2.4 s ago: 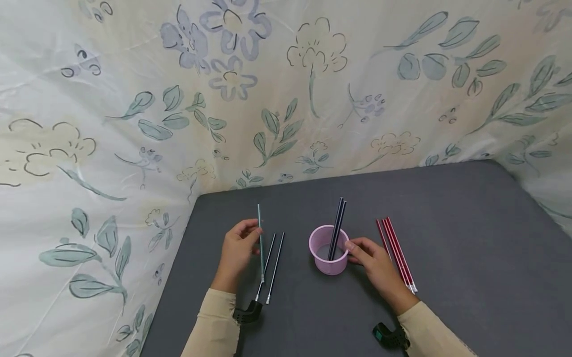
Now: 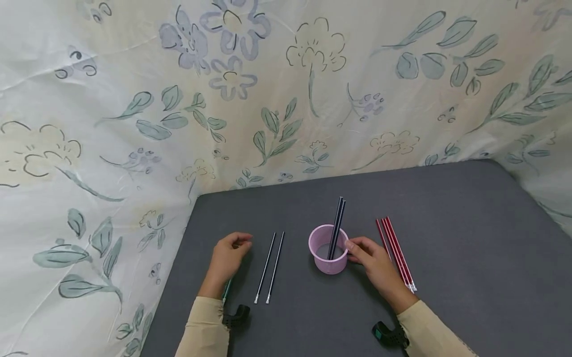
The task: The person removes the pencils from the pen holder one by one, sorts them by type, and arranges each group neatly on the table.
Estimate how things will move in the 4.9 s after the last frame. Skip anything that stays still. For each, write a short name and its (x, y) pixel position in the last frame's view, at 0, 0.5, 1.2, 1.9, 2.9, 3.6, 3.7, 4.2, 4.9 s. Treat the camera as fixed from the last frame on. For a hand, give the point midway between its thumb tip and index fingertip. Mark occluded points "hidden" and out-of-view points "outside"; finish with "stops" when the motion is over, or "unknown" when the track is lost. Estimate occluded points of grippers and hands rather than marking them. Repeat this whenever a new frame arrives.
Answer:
dark navy pencil with white lettering: (335, 228) (335, 228) (335, 228) (335, 228) (335, 228) (328, 223) (327, 222) (323, 219) (313, 213)
left hand: (251, 241) (270, 236) (297, 225) (326, 213) (340, 223) (332, 215) (331, 215) (325, 211) (313, 206)

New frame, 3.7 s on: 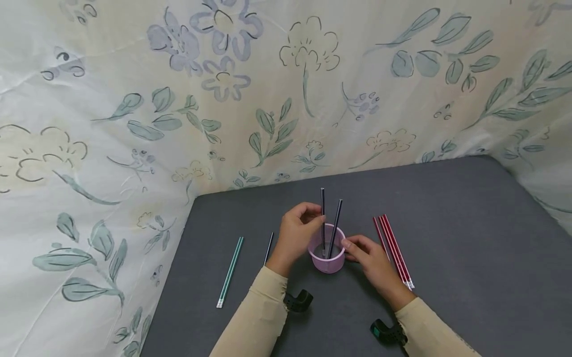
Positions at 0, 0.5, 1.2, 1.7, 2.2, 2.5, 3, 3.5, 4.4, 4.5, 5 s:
dark navy pencil with white lettering: (324, 221) (319, 220) (308, 215) (296, 216) (280, 223) (272, 232) (264, 245) (255, 265) (260, 274) (262, 274) (265, 279)
left hand: (326, 215) (320, 211) (307, 206) (295, 204) (278, 209) (272, 216) (265, 228) (260, 245) (264, 256) (266, 256) (270, 255)

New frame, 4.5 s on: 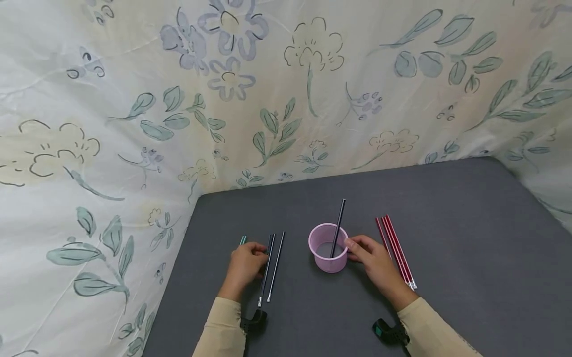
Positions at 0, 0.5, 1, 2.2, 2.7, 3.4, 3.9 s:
left hand: (267, 255) (272, 254) (269, 249) (298, 225) (317, 221) (337, 220) (340, 220)

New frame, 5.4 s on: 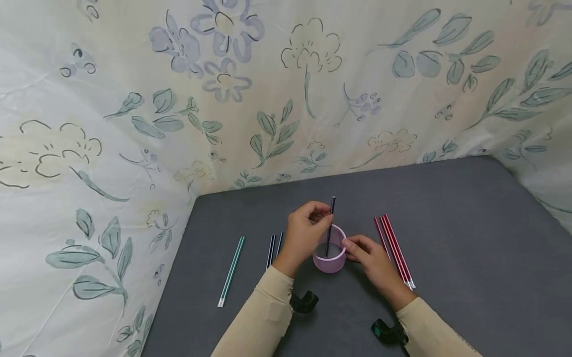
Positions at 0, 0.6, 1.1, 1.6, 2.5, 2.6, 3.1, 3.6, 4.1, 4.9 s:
dark navy pencil: (331, 226) (328, 224) (322, 218) (314, 218) (301, 232) (300, 236) (285, 246) (272, 257) (267, 267) (269, 269)
left hand: (334, 214) (329, 211) (320, 204) (310, 200) (300, 210) (300, 213) (289, 223) (277, 235) (270, 247) (274, 249)

